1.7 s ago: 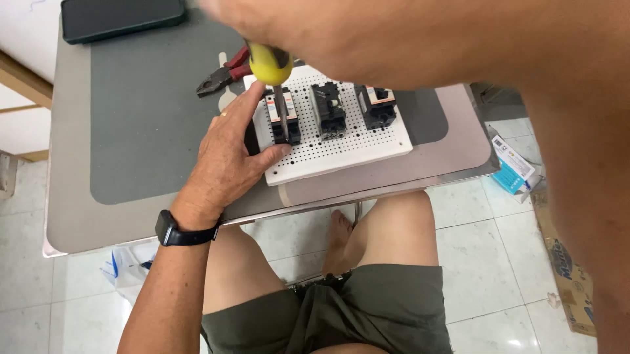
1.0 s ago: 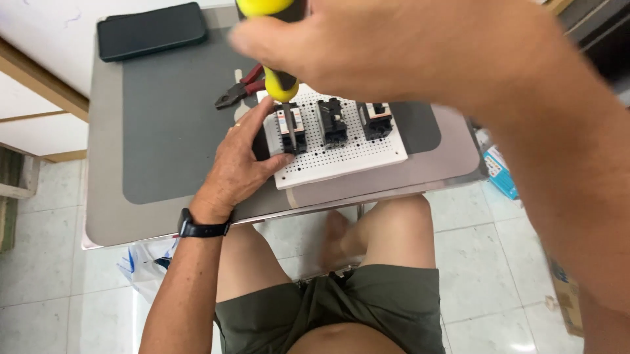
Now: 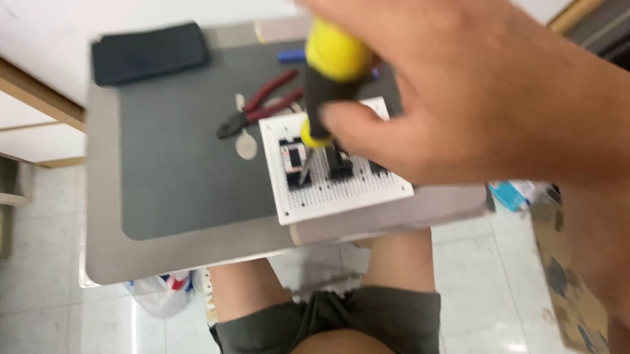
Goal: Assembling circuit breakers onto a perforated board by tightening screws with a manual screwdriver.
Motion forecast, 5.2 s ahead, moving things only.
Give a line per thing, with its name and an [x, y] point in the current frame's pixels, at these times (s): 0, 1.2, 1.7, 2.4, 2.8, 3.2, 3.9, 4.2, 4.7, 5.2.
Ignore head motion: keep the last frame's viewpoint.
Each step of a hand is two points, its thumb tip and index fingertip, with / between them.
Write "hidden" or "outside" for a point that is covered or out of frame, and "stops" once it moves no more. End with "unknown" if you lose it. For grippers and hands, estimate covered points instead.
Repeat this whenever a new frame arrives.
yellow and black screwdriver: [316, 133] [308, 132] [475, 74] [408, 115] stops
slim black screwdriver with blue cap: hidden hidden [229, 110] [328, 144] [319, 150] [307, 149] hidden hidden hidden hidden
right hand: [312, 99]/[257, 52] [288, 93]/[296, 20] [519, 102]/[535, 81] [309, 151]/[328, 92] [311, 132]/[321, 129] [295, 140]/[298, 144] [301, 151]/[267, 139] [297, 141]/[280, 141] [305, 144]/[276, 127] [299, 141]/[285, 147]

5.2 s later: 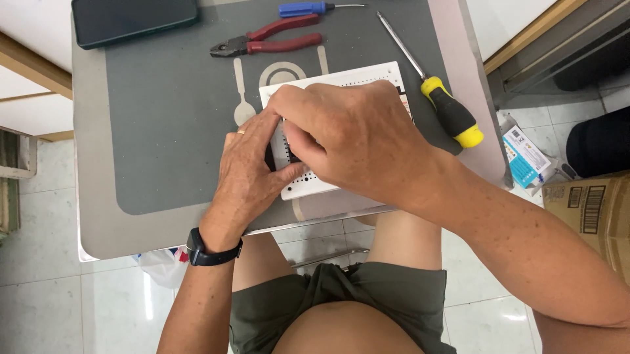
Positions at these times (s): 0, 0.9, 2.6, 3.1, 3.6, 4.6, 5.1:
right hand: [313, 113]/[297, 119] [311, 116]/[287, 110] [319, 105]/[286, 94] [308, 109]/[307, 114] [314, 115]/[286, 114] [305, 106]/[315, 119] [328, 111]/[295, 122]

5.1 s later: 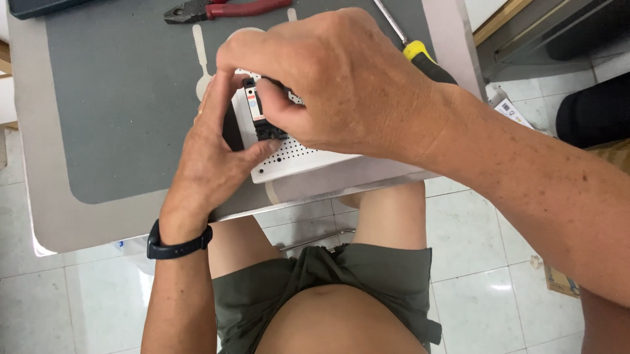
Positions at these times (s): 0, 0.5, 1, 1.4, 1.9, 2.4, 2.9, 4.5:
slim black screwdriver with blue cap: hidden [278, 85] [274, 83] [272, 86] [277, 76] [268, 86] [264, 91] [269, 81]
left hand: [279, 145]/[243, 59] [270, 149]/[235, 68] [270, 150]/[234, 70] [267, 148]/[234, 72] [257, 156]/[232, 74] [239, 155]/[233, 75] [236, 159]/[235, 78] [229, 140]/[236, 80]
right hand: [278, 69]/[239, 83] [257, 78]/[241, 79] [272, 78]/[238, 82] [254, 83]/[233, 76] [258, 75]/[235, 70] [245, 74]/[244, 87] [259, 82]/[221, 80] [273, 83]/[224, 65]

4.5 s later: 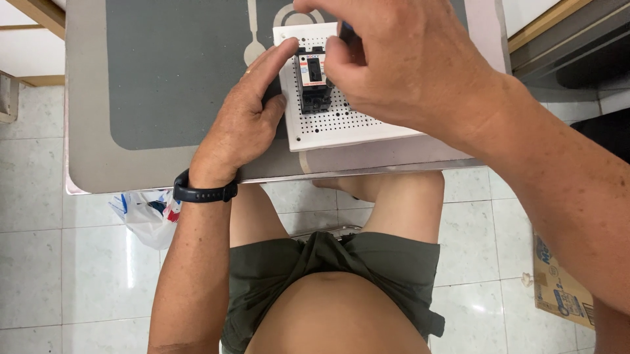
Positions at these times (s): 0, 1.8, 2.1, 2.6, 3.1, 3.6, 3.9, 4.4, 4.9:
slim black screwdriver with blue cap: [345, 34] [339, 47] [338, 44] [349, 33] [344, 40] [344, 42] [345, 42] [335, 51] [330, 44]
left hand: [275, 101]/[295, 42] [305, 116]/[291, 37] [305, 113]/[293, 38] [303, 116]/[296, 36] [307, 113]/[294, 36] stops
right hand: [348, 37]/[308, 12] [323, 42]/[319, 19] [340, 43]/[313, 27] [332, 27]/[318, 13] [327, 31]/[318, 13] [333, 26]/[316, 10] [329, 26]/[319, 16] [329, 41]/[311, 22] [311, 28]/[317, 25]

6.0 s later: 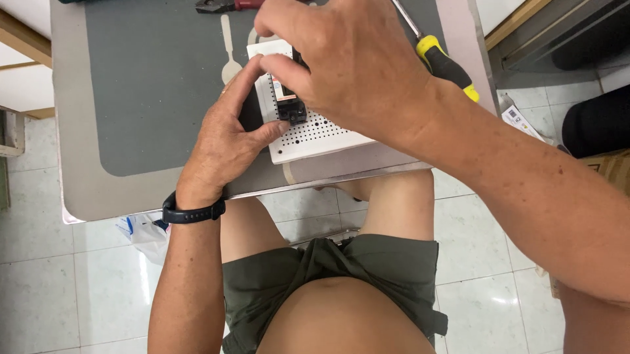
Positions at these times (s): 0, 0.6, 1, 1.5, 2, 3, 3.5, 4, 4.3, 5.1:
slim black screwdriver with blue cap: [298, 58] [294, 68] [291, 74] [288, 83] [300, 62] [304, 67] [299, 74] hidden hidden hidden
left hand: [285, 125]/[264, 54] [286, 126]/[262, 53] [285, 128]/[259, 56] [286, 125]/[267, 52] [285, 126]/[259, 54] [286, 126]/[259, 56] [284, 130]/[263, 55] [285, 125]/[262, 54] [288, 131]/[268, 53] [297, 133]/[264, 52]
right hand: [264, 54]/[275, 37] [280, 44]/[269, 47] [296, 52]/[270, 47] [272, 85]/[258, 72] [268, 53]/[274, 42] [278, 59]/[257, 28] [302, 71]/[267, 61] [269, 52]/[310, 65] [283, 55]/[281, 49] [311, 83]/[275, 53]

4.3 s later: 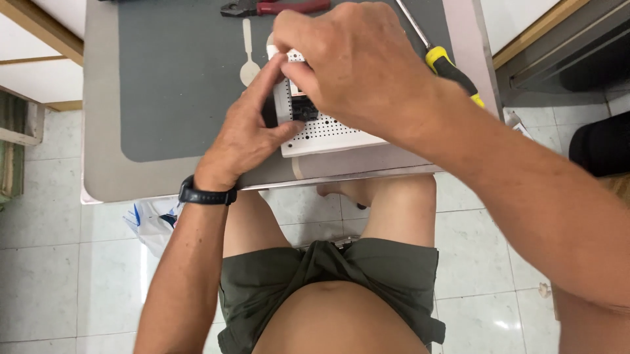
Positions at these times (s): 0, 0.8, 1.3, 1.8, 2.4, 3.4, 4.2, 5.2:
left hand: [297, 127]/[282, 54] [305, 130]/[278, 53] [314, 125]/[294, 55] [310, 133]/[284, 63] [310, 129]/[277, 59] [307, 129]/[283, 65] [307, 128]/[291, 65] [308, 127]/[289, 64]
right hand: [297, 53]/[295, 47] [321, 79]/[290, 49] [313, 62]/[299, 65] [309, 69]/[284, 55] [311, 54]/[279, 35] [302, 74]/[349, 61] [333, 80]/[316, 65] [290, 62]/[304, 56]

